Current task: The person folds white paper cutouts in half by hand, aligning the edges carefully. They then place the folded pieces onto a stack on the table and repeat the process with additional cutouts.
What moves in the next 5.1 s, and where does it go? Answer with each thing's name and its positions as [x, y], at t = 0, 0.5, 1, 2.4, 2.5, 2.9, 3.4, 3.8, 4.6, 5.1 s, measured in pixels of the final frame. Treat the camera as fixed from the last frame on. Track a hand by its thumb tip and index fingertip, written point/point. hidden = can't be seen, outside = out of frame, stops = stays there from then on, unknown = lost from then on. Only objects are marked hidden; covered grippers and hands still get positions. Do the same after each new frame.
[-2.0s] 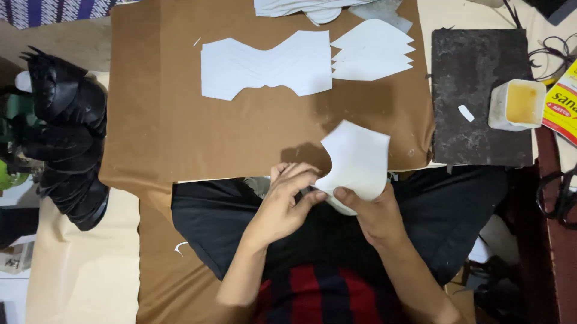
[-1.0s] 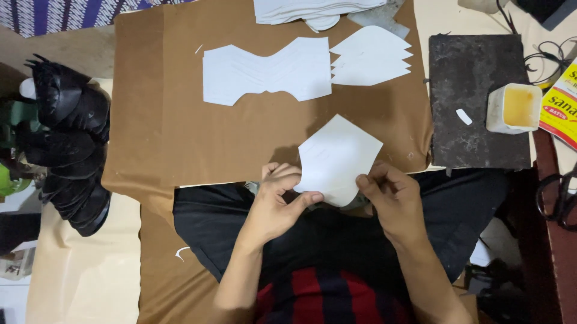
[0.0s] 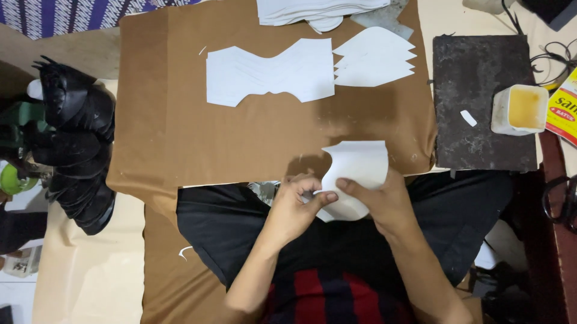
white joined paper cutout with curved middle: [355, 180] [349, 174] [327, 173] [338, 123] [331, 107] outside outside outside outside outside
left hand: [337, 196]/[326, 200] [346, 210]/[338, 206] [330, 178]/[321, 173] [289, 116]/[301, 111] [284, 103]/[293, 96] outside outside outside [264, 92]/[261, 85] [271, 88]/[271, 85]
right hand: [334, 178]/[346, 155] [343, 160]/[350, 160] [331, 192]/[337, 175] [392, 117]/[374, 111] [384, 102]/[371, 98] outside outside outside [370, 74]/[377, 47] [369, 76]/[376, 61]

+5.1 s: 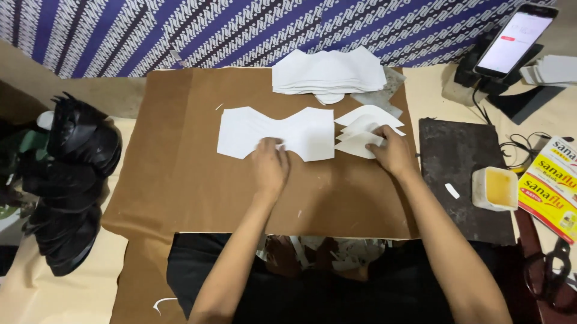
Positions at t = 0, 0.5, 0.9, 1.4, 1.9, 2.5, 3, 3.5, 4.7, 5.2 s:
white hourglass-shaped paper cutout: [277, 132] [277, 132] [277, 132] [277, 135] [306, 152] [327, 230] [330, 249] [336, 263] [336, 271] [336, 269]
white leaf-shaped paper cutout: [365, 144] [371, 147] [364, 191] [359, 199] [376, 234] [343, 284] [375, 266] [375, 267] [374, 273] [372, 275]
left hand: [282, 148]/[282, 145] [363, 132]/[366, 136] [253, 147]/[228, 146] [249, 149]/[234, 138] [299, 148]/[296, 132] [328, 232]/[344, 220] [334, 253]/[343, 237] [335, 274]/[346, 258] [334, 278]/[349, 275] [342, 283]/[349, 269]
right hand: [368, 147]/[375, 135] [373, 157]/[375, 146] [370, 202]/[372, 189] [362, 208]/[367, 189] [378, 237]/[368, 235] [336, 303]/[333, 292] [366, 268]/[371, 259] [364, 277]/[371, 261] [359, 283]/[369, 266] [356, 282]/[364, 270]

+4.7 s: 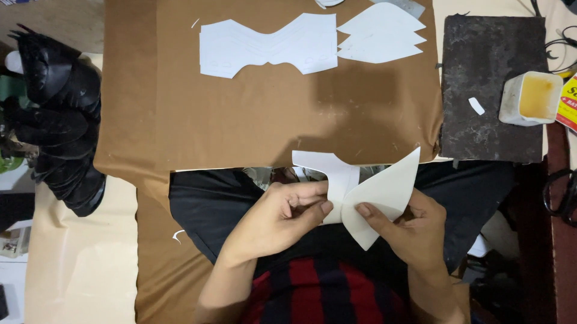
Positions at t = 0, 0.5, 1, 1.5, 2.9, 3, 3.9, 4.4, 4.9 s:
white hourglass-shaped paper cutout: [336, 198] [336, 196] [344, 194] [344, 195] [345, 189] [346, 189] [342, 187] [342, 187] [334, 180]
white leaf-shaped paper cutout: [380, 198] [377, 199] [366, 214] [358, 218] [348, 215] [348, 215] [347, 216] [345, 222] [341, 215]
left hand: [332, 205]/[350, 201] [342, 210]/[349, 194] [334, 221]/[339, 198] [332, 218]/[319, 214] [340, 213]/[328, 213] [339, 214]/[324, 215] [344, 215]/[340, 205] [346, 209]/[338, 190] [351, 205]/[327, 182]
right hand: [362, 208]/[374, 191] [359, 208]/[369, 195] [354, 216]/[358, 210] [350, 223]/[348, 215] [352, 222]/[352, 213] [353, 221]/[354, 213] [350, 221]/[356, 224] [349, 218]/[353, 221] [345, 206]/[358, 191]

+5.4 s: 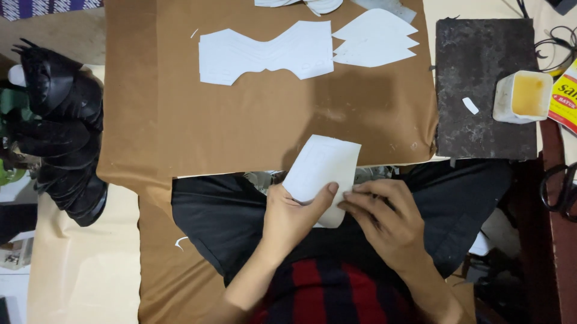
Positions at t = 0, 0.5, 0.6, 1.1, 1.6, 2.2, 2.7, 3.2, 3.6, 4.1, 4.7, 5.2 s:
white hourglass-shaped paper cutout: [323, 182] [330, 185] [327, 183] [334, 187] [336, 186] [334, 182] [334, 171] [340, 173] [339, 166] [317, 160] [321, 182] [327, 182]
white leaf-shaped paper cutout: [332, 217] [341, 219] [341, 218] [344, 217] [342, 220] [348, 213] [352, 200] [356, 193] [358, 178] [351, 171] stops
left hand: [334, 187]/[315, 205] [343, 206]/[332, 202] [342, 201]/[328, 203] [343, 206]/[326, 186] [348, 208]/[323, 174] [347, 213]/[340, 198] [350, 205]/[340, 197] [343, 199]/[338, 188] [342, 188]/[336, 191] [318, 170]/[327, 183] [329, 177]/[333, 178] [334, 172]/[335, 179]
right hand: [345, 201]/[348, 194] [354, 202]/[385, 177] [354, 202]/[379, 179] [356, 215]/[384, 155] [350, 200]/[361, 173] [352, 188]/[371, 144] [347, 186]/[371, 136] [356, 173]/[367, 140] [369, 151]/[388, 110] [338, 168]/[341, 155] [340, 181]/[344, 160] [345, 183]/[351, 160]

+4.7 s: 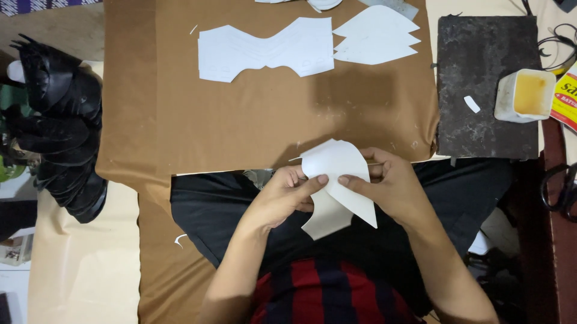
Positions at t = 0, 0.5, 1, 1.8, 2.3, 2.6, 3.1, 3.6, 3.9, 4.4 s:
white hourglass-shaped paper cutout: [320, 182] [326, 182] [326, 183] [327, 183] [319, 176] [323, 168] [325, 171] [348, 179] [353, 162] [342, 174]
white leaf-shaped paper cutout: [349, 176] [350, 173] [347, 164] [345, 159] [336, 152] [341, 154] [346, 159] [364, 186] [362, 178] [360, 186]
left hand: [328, 177]/[332, 178] [333, 172]/[335, 179] [340, 172]/[330, 155] [333, 165]/[321, 150] [322, 157]/[309, 145] [342, 173]/[333, 159] [333, 167]/[330, 166] [336, 192]/[327, 194] [334, 178]/[327, 178] [344, 193]/[325, 192]
right hand: [339, 181]/[343, 160] [345, 184]/[350, 160] [348, 179]/[354, 156] [348, 188]/[353, 164] [345, 183]/[346, 172] [345, 180]/[355, 164] [338, 185]/[347, 185] [354, 163]/[349, 160] [333, 171]/[342, 148] [347, 152]/[356, 142]

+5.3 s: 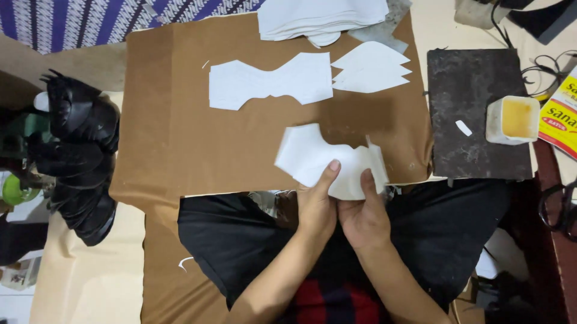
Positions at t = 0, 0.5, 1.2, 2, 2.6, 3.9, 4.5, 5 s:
white hourglass-shaped paper cutout: [332, 160] [331, 162] [341, 156] [339, 137] [330, 74] outside outside outside
white leaf-shaped paper cutout: [348, 183] [346, 185] [335, 175] [334, 157] [328, 94] [320, 0] [315, 2] [315, 2]
white hourglass-shaped paper cutout: [270, 83] [270, 83] [270, 83] [270, 83] [270, 83] [270, 83] [270, 83] [260, 93]
left hand: [340, 158]/[330, 145] [318, 164]/[333, 154] [279, 163]/[296, 149] [282, 149]/[294, 141] [281, 91]/[291, 90] [288, 10]/[269, 25] [283, 116]/[283, 109] [250, 102]/[261, 107]
right hand: [365, 163]/[361, 153] [370, 165]/[368, 155] [367, 164]/[372, 150] [377, 155]/[381, 146] [369, 104]/[379, 95] [353, 1]/[367, 6] [293, 91]/[288, 69] [272, 106]/[261, 94]

